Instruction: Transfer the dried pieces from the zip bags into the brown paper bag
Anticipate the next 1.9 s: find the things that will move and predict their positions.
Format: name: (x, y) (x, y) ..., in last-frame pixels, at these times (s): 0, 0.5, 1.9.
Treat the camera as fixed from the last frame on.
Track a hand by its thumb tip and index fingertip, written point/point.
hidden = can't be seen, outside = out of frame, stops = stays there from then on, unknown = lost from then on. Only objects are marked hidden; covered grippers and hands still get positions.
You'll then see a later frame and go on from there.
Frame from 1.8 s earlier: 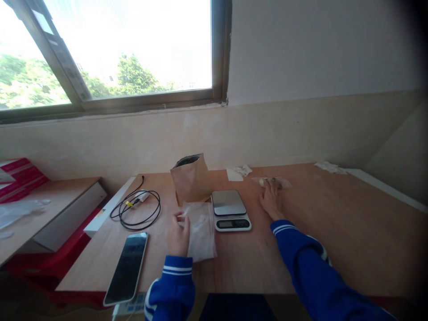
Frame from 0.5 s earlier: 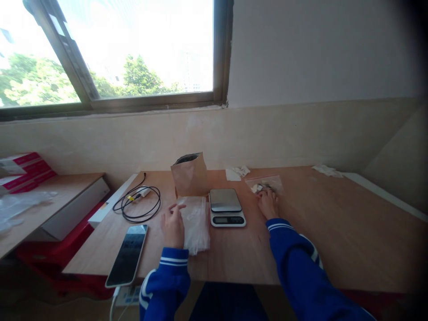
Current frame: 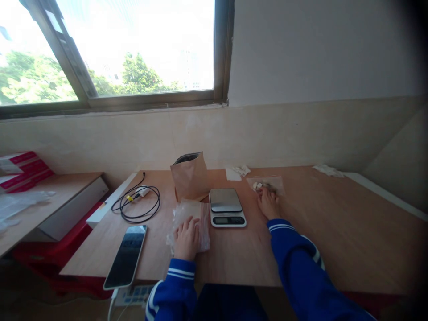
clear zip bag with red seal line: (265, 185) (264, 185) (233, 218)
pale dried slices: (260, 186) (259, 188) (231, 217)
left hand: (197, 228)/(200, 221) (191, 223)/(195, 218) (231, 229)/(235, 236)
right hand: (260, 196)/(260, 190) (261, 196)/(261, 196) (233, 228)/(240, 235)

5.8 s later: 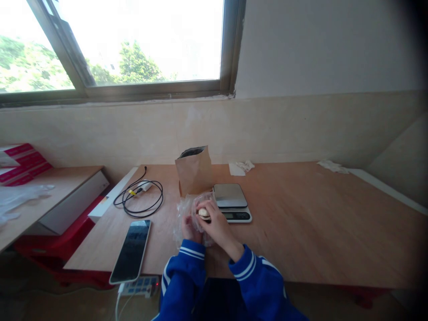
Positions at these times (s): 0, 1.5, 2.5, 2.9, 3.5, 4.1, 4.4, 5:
pale dried slices: (203, 213) (217, 172) (193, 148) (197, 150) (200, 153) stops
brown dried pieces: hidden (217, 192) (229, 211) (229, 211) (229, 211) (229, 211) (234, 211) (196, 131)
right hand: (200, 216)/(197, 211) (211, 177)/(210, 176) (189, 152)/(189, 151) (194, 151)/(196, 144) (204, 153)/(205, 154) (222, 200)/(224, 191) (229, 212)/(229, 204) (197, 126)/(199, 123)

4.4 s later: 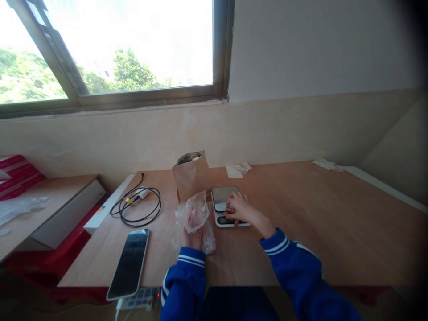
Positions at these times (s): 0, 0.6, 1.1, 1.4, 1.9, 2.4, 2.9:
clear zip bag with red seal line: (196, 213) (196, 212) (196, 215) (196, 214) (195, 214) (210, 219) (216, 228)
brown dried pieces: (233, 216) (191, 139) (182, 157) (185, 159) hidden hidden hidden
left hand: (190, 218)/(191, 209) (190, 217)/(192, 210) (191, 216)/(192, 209) (191, 217)/(193, 210) (190, 217)/(191, 210) (206, 219)/(201, 206) (208, 211)/(210, 210)
right hand: (228, 216)/(228, 209) (192, 133)/(194, 130) (188, 156)/(188, 150) (189, 158)/(183, 158) (192, 159)/(187, 159) (223, 195)/(221, 199) (231, 204)/(223, 206)

